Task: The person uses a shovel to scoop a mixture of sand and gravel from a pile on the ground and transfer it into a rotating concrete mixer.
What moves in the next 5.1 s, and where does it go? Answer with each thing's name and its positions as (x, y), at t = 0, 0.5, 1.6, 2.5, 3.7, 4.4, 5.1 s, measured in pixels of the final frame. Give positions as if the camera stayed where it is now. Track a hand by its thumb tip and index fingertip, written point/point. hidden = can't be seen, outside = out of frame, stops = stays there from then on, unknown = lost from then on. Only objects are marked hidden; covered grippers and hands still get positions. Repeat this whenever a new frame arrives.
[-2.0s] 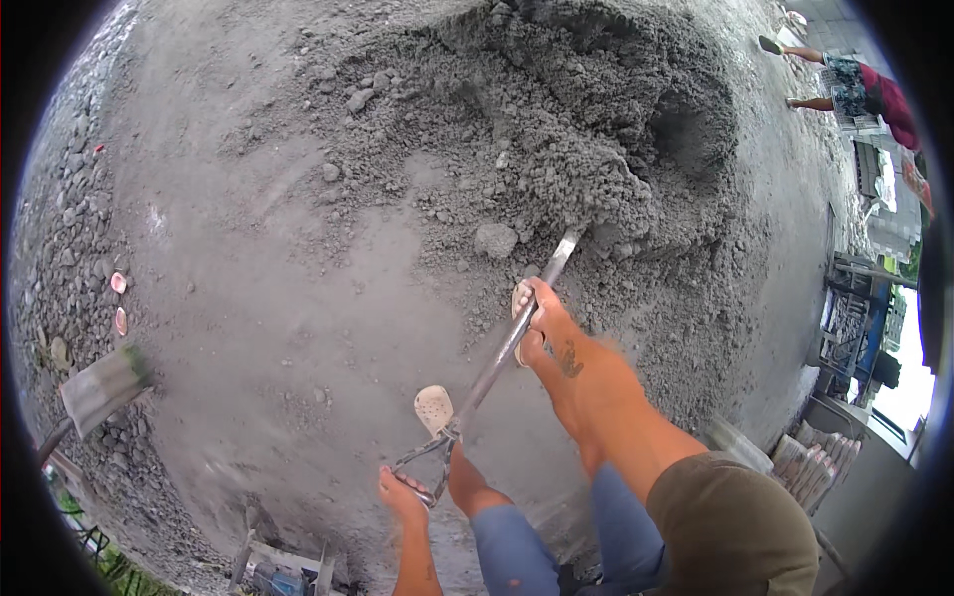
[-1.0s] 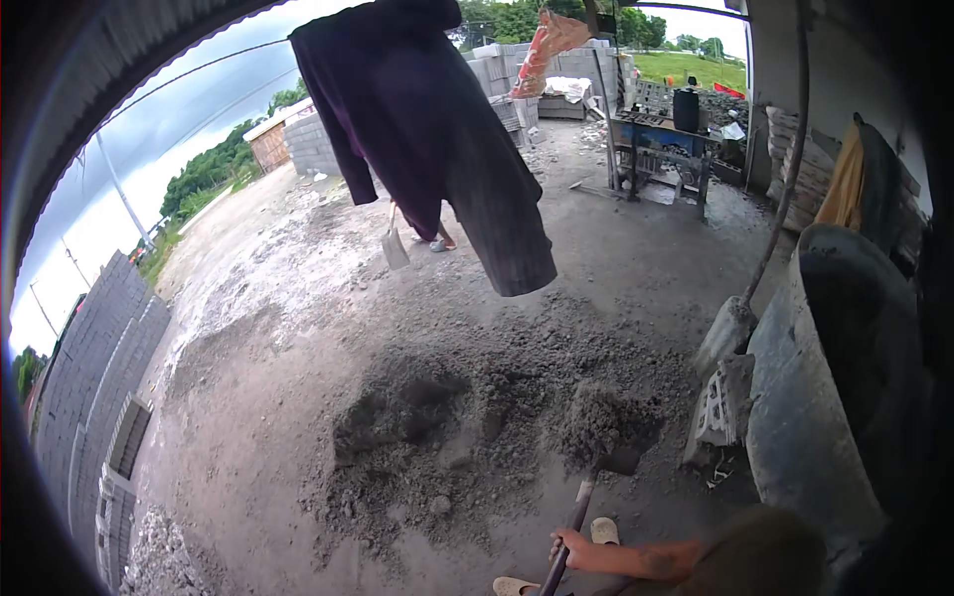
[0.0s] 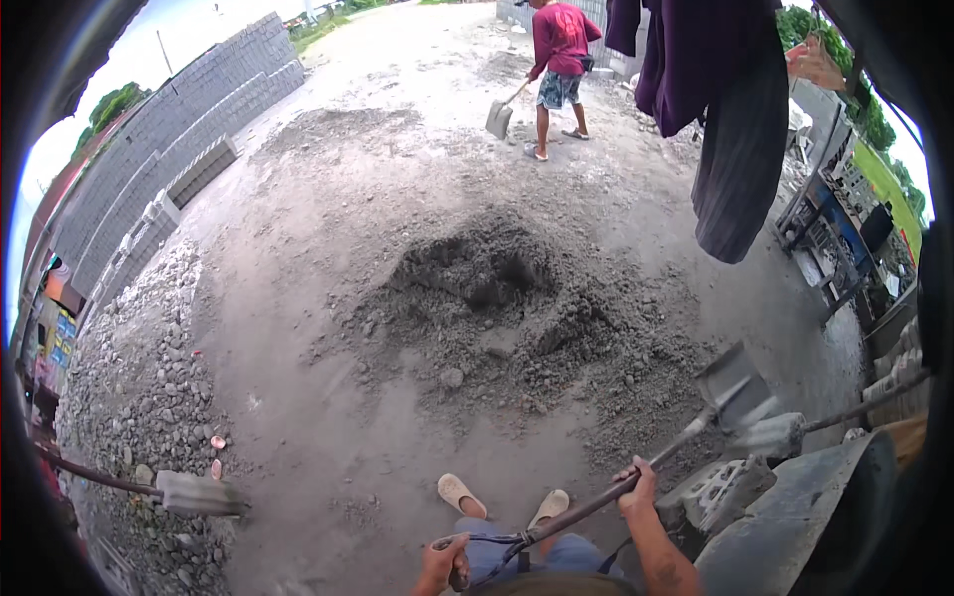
metal D-handle shovel: (626, 483) (476, 444) (504, 352) (491, 393) (700, 500) (751, 422) (442, 535)
left hand: (462, 531)/(471, 534) (408, 519)/(418, 529) (457, 377)/(468, 381) (408, 471)/(419, 477) (554, 515)/(551, 528) (549, 502)/(553, 513) outside
right hand: (645, 459)/(645, 467) (470, 449)/(471, 453) (496, 372)/(495, 378) (499, 374)/(500, 377) (703, 483)/(700, 493) (773, 411)/(765, 419) (432, 540)/(437, 542)

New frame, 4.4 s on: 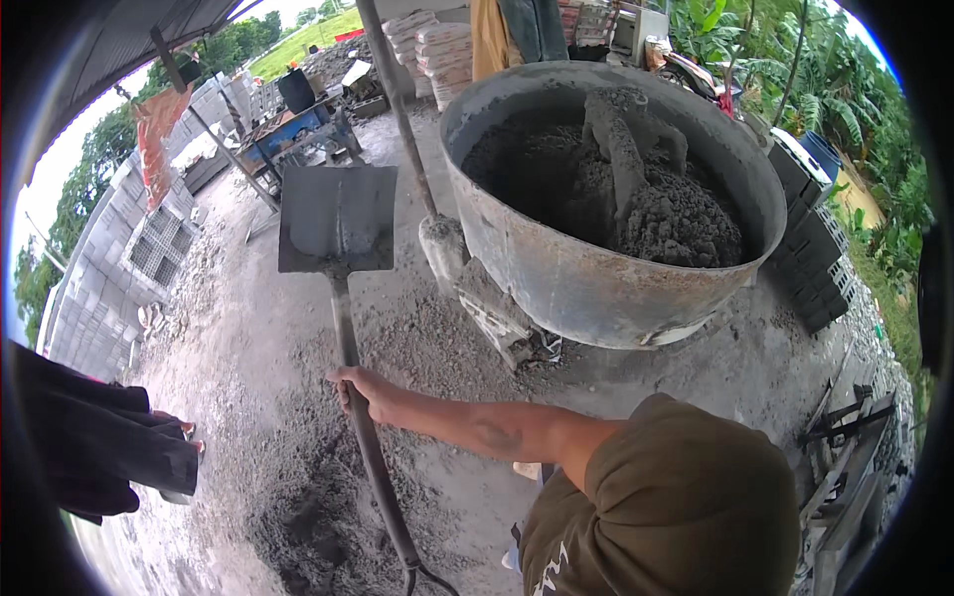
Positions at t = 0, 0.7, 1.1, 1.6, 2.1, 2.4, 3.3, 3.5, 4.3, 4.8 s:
metal D-handle shovel: (355, 390) (556, 583) (440, 555) (449, 538) (414, 527) (401, 446) (503, 572) (523, 572) (417, 507) (396, 483)
left hand: (447, 574)/(464, 565) outside (498, 594)/(502, 585) (539, 578)/(542, 571) outside (422, 572)/(434, 569) outside outside (485, 554)/(490, 548) (451, 595)/(463, 593)
right hand: (332, 381)/(342, 386) (566, 588)/(568, 582) (451, 549)/(452, 549) (436, 539)/(438, 537) (397, 510)/(401, 507) (381, 367)/(392, 369) (488, 559)/(490, 554) (523, 569)/(525, 565) (413, 507)/(414, 506) (386, 477)/(390, 476)

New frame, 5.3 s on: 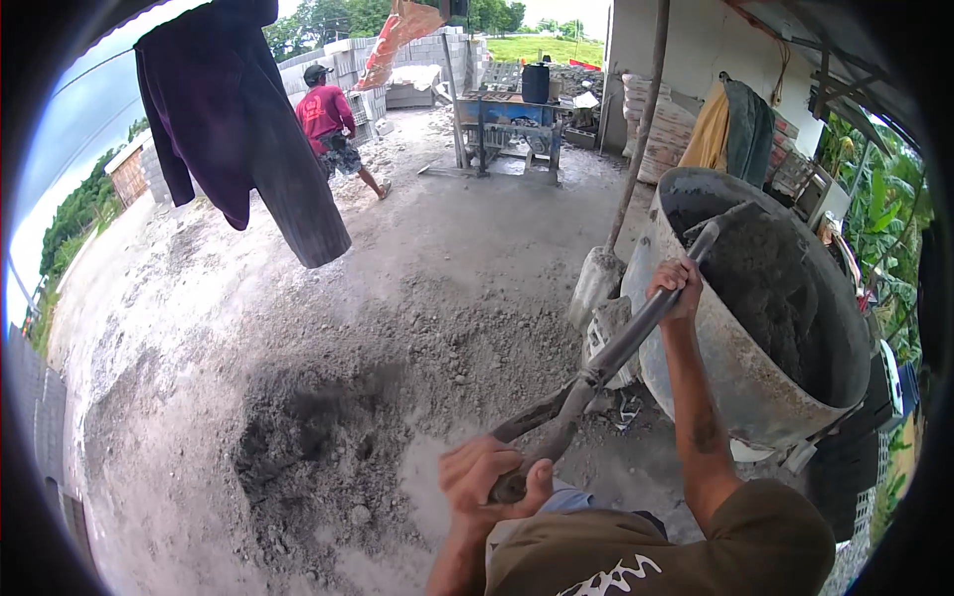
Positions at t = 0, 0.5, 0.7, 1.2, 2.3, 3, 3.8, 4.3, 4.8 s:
metal D-handle shovel: (626, 343) (482, 466) (483, 553) (449, 439) (522, 341) (544, 438) outside (394, 554) (384, 567)
left hand: (527, 452)/(504, 463) (461, 595)/outside outside (462, 503)/(477, 500) (454, 502)/(465, 509) outside outside outside outside
right hand: (677, 254)/(680, 271) (474, 475)/(478, 477) (483, 563)/(486, 564) (450, 449)/(451, 450) (514, 342)/(518, 345) (520, 440)/(527, 445) outside (384, 551)/(387, 550) (376, 551)/(380, 552)

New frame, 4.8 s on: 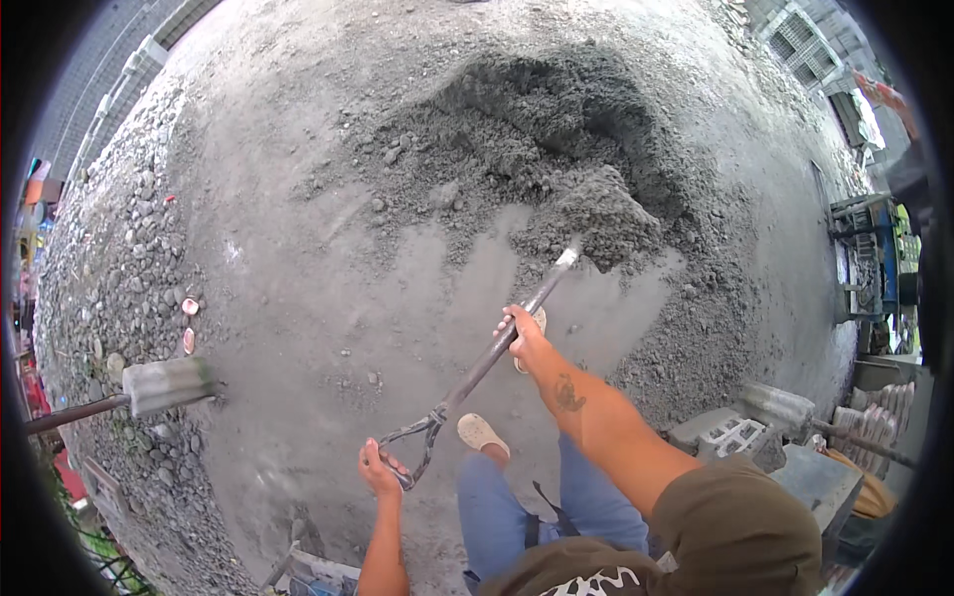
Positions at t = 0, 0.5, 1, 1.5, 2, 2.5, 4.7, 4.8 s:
metal D-handle shovel: (507, 335) (777, 579) (729, 593) (800, 440) (769, 438) (783, 409) (841, 364) (842, 361)
left hand: (372, 439)/(384, 449) outside/(681, 586) (597, 517)/(598, 511) (728, 451)/(715, 344) (857, 347)/(857, 341) (872, 267)/(867, 263) (877, 386)/(879, 377) (877, 386)/(879, 377)
right hand: (514, 306)/(515, 310) (818, 538)/(812, 546) (748, 594)/(742, 594) (815, 444)/(810, 436) (774, 438)/(775, 432) (786, 410)/(785, 404) (843, 367)/(843, 365) (845, 367)/(845, 365)

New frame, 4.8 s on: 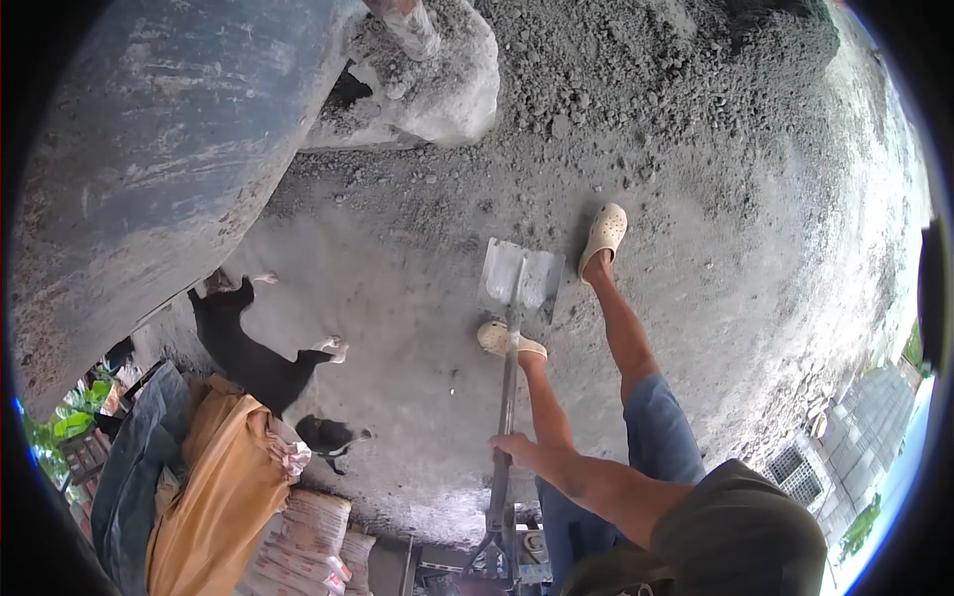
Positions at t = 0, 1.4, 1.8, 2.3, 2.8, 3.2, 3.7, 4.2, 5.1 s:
metal D-handle shovel: (507, 410) (583, 262) (551, 104) (556, 231) outside (578, 25) (587, 14) (617, 91) (659, 180)
left hand: (446, 553)/(470, 555) (580, 486)/(614, 477) (547, 233)/(581, 245) (528, 451)/(563, 449) (506, 40)/(545, 56) (532, 164)/(578, 190) (545, 62)/(583, 87) (524, 227)/(558, 258) (603, 278)/(600, 275)
right hand: (486, 433)/(489, 433) (576, 278)/(585, 282) (518, 89)/(523, 96) (543, 240)/(550, 251) (515, 1)/(516, 7) (562, 43)/(567, 55) (559, 28)/(560, 37) (580, 80)/(578, 89) (640, 179)/(630, 191)

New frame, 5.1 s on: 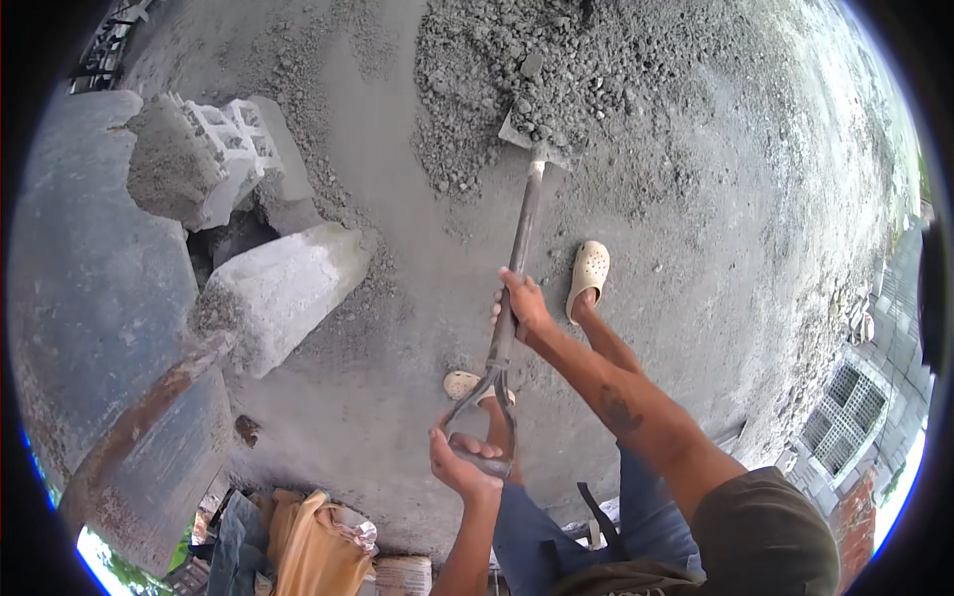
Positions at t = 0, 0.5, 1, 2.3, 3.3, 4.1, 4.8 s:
metal D-handle shovel: (514, 276) (632, 150) (650, 161) hidden (548, 298) outside (533, 241)
left hand: (431, 434)/(448, 416) (602, 297)/(601, 300) (653, 149)/(636, 163) unknown
right hand: (503, 273)/(505, 282) (659, 229)/(629, 253) (708, 313)/(695, 323) unknown

